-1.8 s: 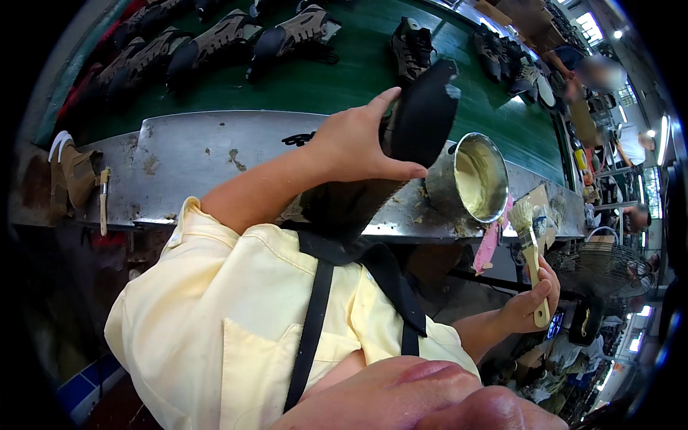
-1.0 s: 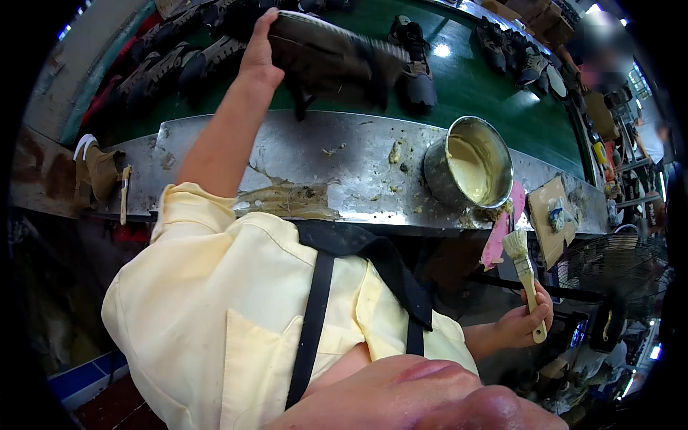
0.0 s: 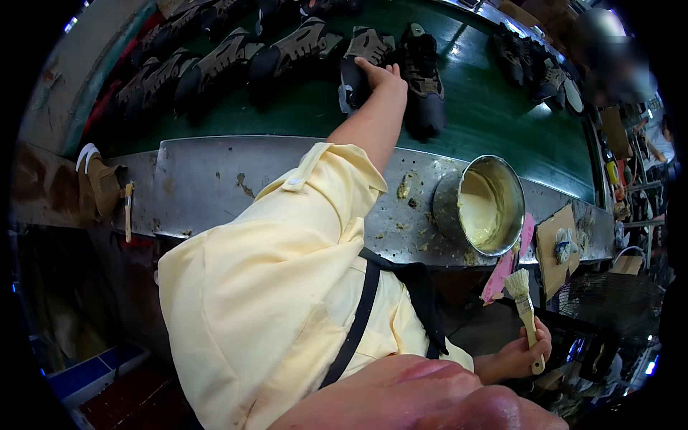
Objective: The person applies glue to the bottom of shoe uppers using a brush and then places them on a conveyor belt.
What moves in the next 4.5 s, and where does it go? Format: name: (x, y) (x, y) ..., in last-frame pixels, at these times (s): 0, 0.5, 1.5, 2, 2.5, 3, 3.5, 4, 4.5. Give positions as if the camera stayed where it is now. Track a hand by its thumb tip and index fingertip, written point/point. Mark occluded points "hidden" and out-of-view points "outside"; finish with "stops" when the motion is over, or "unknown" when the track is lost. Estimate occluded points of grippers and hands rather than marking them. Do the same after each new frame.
wooden-handled glue brush: (527, 317) (527, 324) (522, 326) (510, 316) (509, 317) (513, 309) (517, 308) (525, 332) (530, 338)
brown and black shoe upper: (363, 62) (356, 66) (350, 63) (345, 59) (343, 63) (342, 59) (333, 63) stops
left hand: (353, 58)/(377, 73) (415, 99)/(421, 99) (347, 101)/(336, 82) (352, 101)/(340, 82) (337, 97)/(325, 92) (340, 98)/(339, 99) (333, 94)/(336, 93) (334, 94)/(335, 97) (347, 106)/(350, 100)
right hand: (546, 342)/(537, 331) (547, 353)/(536, 338) (540, 354)/(534, 337) (530, 341)/(522, 326) (527, 343)/(522, 326) (533, 345)/(528, 328) (524, 358)/(523, 342) (531, 365)/(530, 344) (532, 371)/(531, 350)

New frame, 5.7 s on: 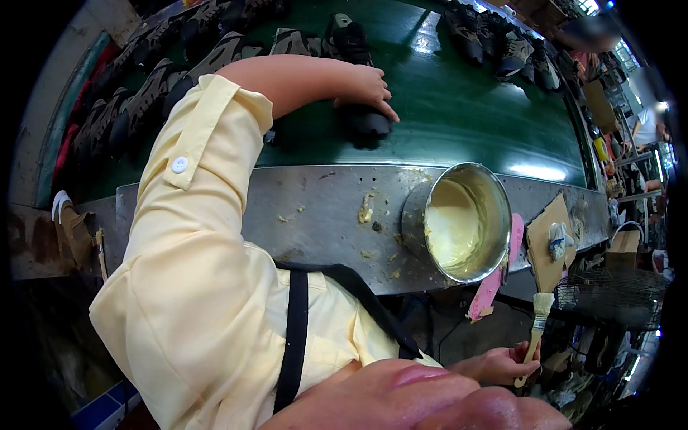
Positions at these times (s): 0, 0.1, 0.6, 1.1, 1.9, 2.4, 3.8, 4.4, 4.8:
wooden-handled glue brush: (536, 333) (531, 331) (527, 330) (523, 328) (525, 320) (524, 322) (522, 292) (476, 221) (491, 238)
brown and black shoe upper: (358, 73) (358, 77) (356, 88) (356, 86) (365, 86) (353, 87) (256, 94) (276, 233) (327, 232)
left hand: (336, 103)/(395, 119) (338, 107)/(399, 116) (328, 96)/(391, 99) (332, 98)/(391, 99) (341, 100)/(401, 106) (352, 99)/(378, 135) (215, 112)/(228, 48) (254, 245)/(283, 162) (302, 247)/(329, 164)
right hand: (537, 365)/(537, 348) (535, 364)/(534, 347) (535, 362)/(533, 343) (535, 358)/(530, 342) (539, 349)/(534, 331) (540, 348)/(535, 332) (536, 318)/(534, 300) (493, 207)/(484, 212) (524, 238)/(508, 235)

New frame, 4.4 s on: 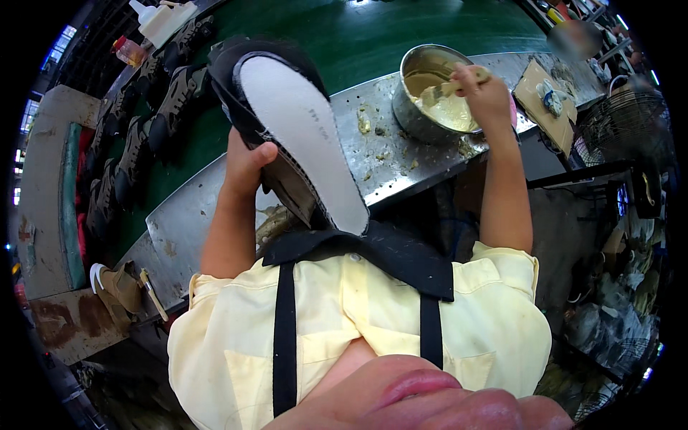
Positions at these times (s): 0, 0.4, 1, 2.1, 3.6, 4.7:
wooden-handled glue brush: (454, 86) (474, 94) (428, 43) (432, 111) (466, 97) (479, 45)
brown and black shoe upper: (290, 138) (332, 125) (342, 126) (337, 126) (360, 125) (375, 121)
left hand: (274, 144)/(277, 97) (314, 137)/(313, 87) (317, 149)/(326, 82) (314, 162)/(325, 88) (339, 149)/(352, 83) (350, 152)/(362, 82)
right hand: (458, 66)/(457, 78) (499, 79)/(487, 86) (493, 16)/(462, 22) (483, 96)/(458, 108) (474, 79)/(474, 84) (510, 35)/(492, 28)

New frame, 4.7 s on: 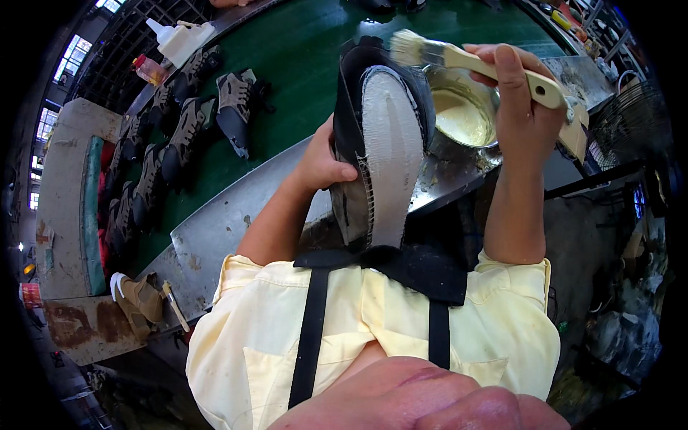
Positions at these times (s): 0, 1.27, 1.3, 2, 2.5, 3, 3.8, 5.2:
wooden-handled glue brush: (471, 64) (414, 76) (412, 77) (405, 70) (390, 145) (428, 154) (409, 102) (487, 181)
left hand: (357, 176)/(368, 107) (357, 175)/(377, 108) (356, 175)/(377, 108) (356, 169)/(375, 106) (345, 175)/(362, 118) (330, 180)/(364, 124) (338, 175)/(381, 107) (319, 164)/(348, 98)
right hand: (499, 51)/(483, 46) (446, 76)/(433, 73) (442, 81)/(432, 77) (410, 72)/(416, 70) (410, 174)/(409, 162) (471, 179)/(459, 169) (448, 114)/(434, 106) (518, 195)/(508, 188)

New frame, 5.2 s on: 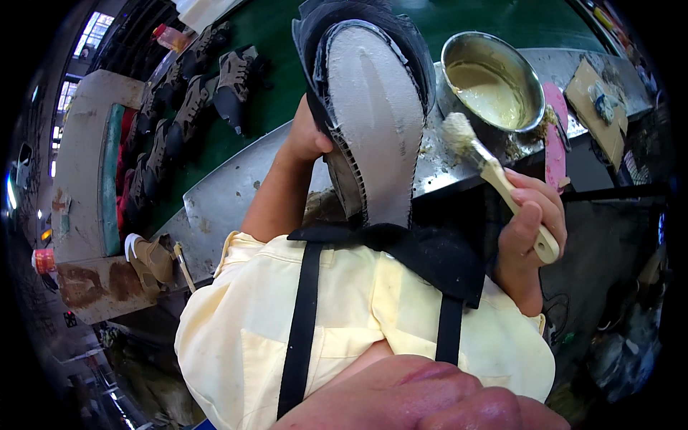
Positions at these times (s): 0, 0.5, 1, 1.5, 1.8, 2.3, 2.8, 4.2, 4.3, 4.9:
wooden-handled glue brush: (496, 177) (516, 166) (522, 162) (537, 165) (549, 168) (565, 167) (563, 156) (577, 199) (578, 195) (591, 186)
brown and black shoe upper: (368, 116) (346, 109) (327, 102) (310, 98) (289, 77) (277, 48) (284, 36) stops
right hand: (528, 199)/(519, 189) (562, 202)/(544, 183) (561, 192)/(546, 176) (575, 193)/(561, 180) (583, 193)/(567, 181) (599, 188)/(581, 182) (604, 182)/(581, 166) (593, 223)/(582, 216) (593, 219)/(584, 213) (605, 204)/(598, 199)

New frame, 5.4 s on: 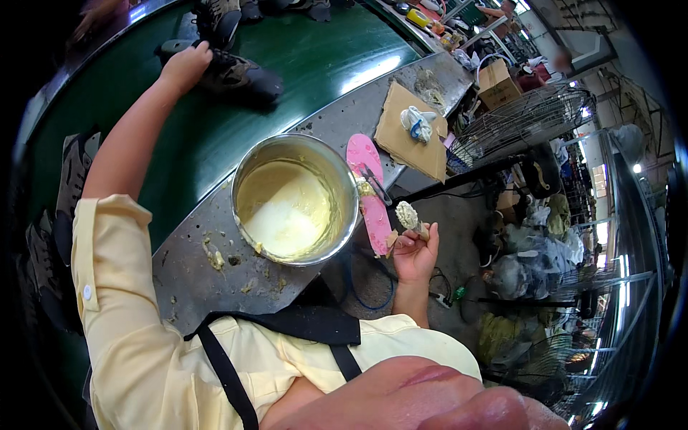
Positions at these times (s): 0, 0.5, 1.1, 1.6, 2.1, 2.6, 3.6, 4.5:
wooden-handled glue brush: (413, 221) (402, 226) (401, 231) (412, 235) (298, 210) (334, 212) (235, 345) (331, 298)
brown and black shoe upper: (224, 73) (193, 148) (212, 154) (67, 209) (177, 416) hidden hidden hidden
left hand: (198, 63)/(202, 59) (141, 134)/(148, 120) (174, 170)/(201, 124) unknown
right hand: (438, 225)/(429, 227) (429, 230)/(420, 232) (427, 234)/(418, 235) (444, 234)/(433, 236) (293, 202)/(297, 193) (338, 190)/(334, 187) (310, 344)/(271, 330) (366, 285)/(348, 280)

